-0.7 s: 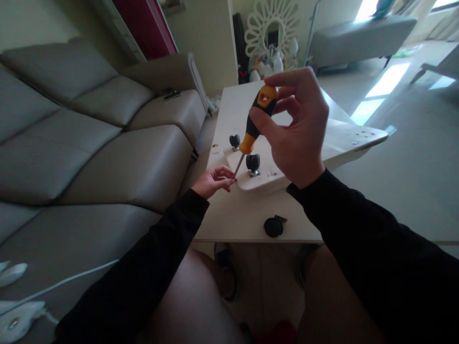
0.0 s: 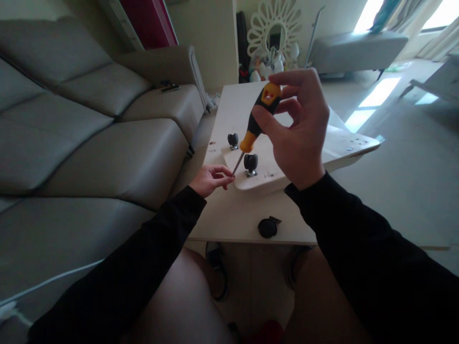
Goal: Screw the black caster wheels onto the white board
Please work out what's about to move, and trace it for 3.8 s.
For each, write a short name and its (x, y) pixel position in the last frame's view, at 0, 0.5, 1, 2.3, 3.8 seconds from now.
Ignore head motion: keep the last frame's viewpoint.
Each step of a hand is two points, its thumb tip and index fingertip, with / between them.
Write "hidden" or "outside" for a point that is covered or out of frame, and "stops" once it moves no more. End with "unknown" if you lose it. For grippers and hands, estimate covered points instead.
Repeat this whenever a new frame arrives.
yellow and black screwdriver: (256, 124) (249, 123) (260, 118) (242, 121) (229, 121)
left hand: (238, 181)/(231, 178) (237, 181)/(230, 178) (231, 180)/(228, 170) (236, 174)/(233, 167) (237, 154)/(237, 156)
right hand: (256, 113)/(267, 85) (252, 117)/(257, 80) (261, 111)/(273, 74) (245, 123)/(241, 83) (218, 117)/(210, 97)

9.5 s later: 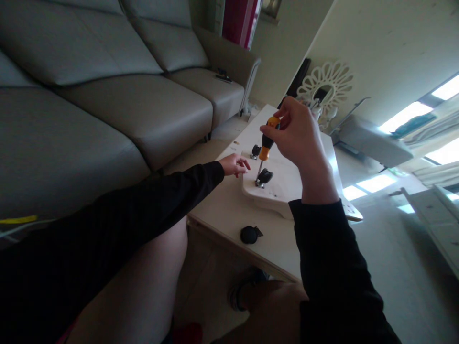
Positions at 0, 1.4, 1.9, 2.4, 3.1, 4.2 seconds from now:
yellow and black screwdriver: (267, 142) (268, 140) (368, 128) (362, 184) (358, 227) (359, 229)
left hand: (250, 164)/(249, 164) (247, 174)/(249, 172) (251, 175)/(252, 172) (256, 195)/(255, 179) (255, 201)/(255, 180) (250, 192)/(252, 174)
right hand: (264, 130)/(271, 121) (265, 131)/(273, 116) (403, 112)/(406, 88) unknown

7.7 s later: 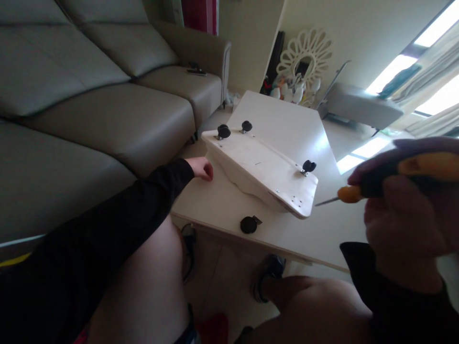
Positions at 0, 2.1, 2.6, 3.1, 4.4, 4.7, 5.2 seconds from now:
yellow and black screwdriver: hidden (271, 194) (270, 194) (271, 191) (381, 157) (386, 159) (398, 165)

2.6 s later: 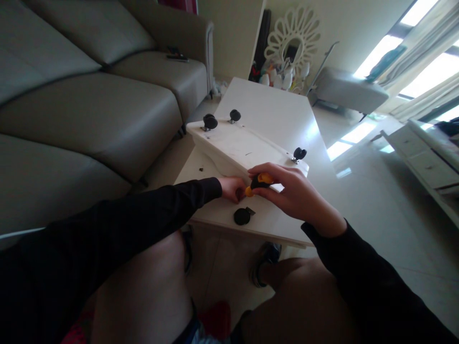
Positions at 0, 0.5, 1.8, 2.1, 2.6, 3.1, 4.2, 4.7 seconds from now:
yellow and black screwdriver: (258, 183) (259, 181) (365, 138) (371, 140) (381, 145) (382, 149) (384, 148) (378, 151)
black caster wheel: (242, 216) (242, 216) (243, 215) (244, 217) (244, 213) (242, 220) (286, 176) (292, 182)
right hand: (253, 191)/(247, 176) (251, 185)/(252, 177) (369, 129)/(406, 122) (372, 131)/(408, 121) (375, 138)/(429, 131) (376, 141)/(432, 134) (383, 140)/(419, 134) (377, 142)/(409, 135)

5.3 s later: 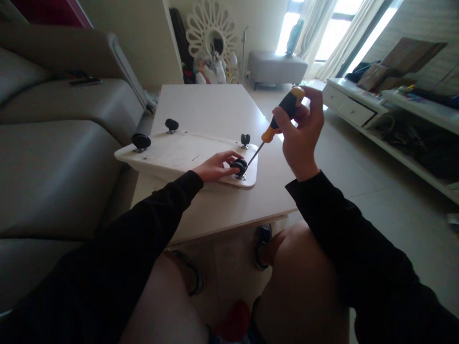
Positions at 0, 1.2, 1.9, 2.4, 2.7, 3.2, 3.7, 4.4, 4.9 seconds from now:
yellow and black screwdriver: (279, 118) (269, 126) (266, 128) (265, 128) (262, 130) (258, 129) (259, 130) (264, 131) (265, 133)
right hand: (273, 111)/(290, 96) (263, 118)/(275, 106) (261, 120)/(270, 103) (258, 122)/(267, 105) (255, 123)/(267, 108) (258, 117)/(264, 100) (269, 111)/(268, 103) (266, 111)/(275, 106) (265, 112)/(274, 103)

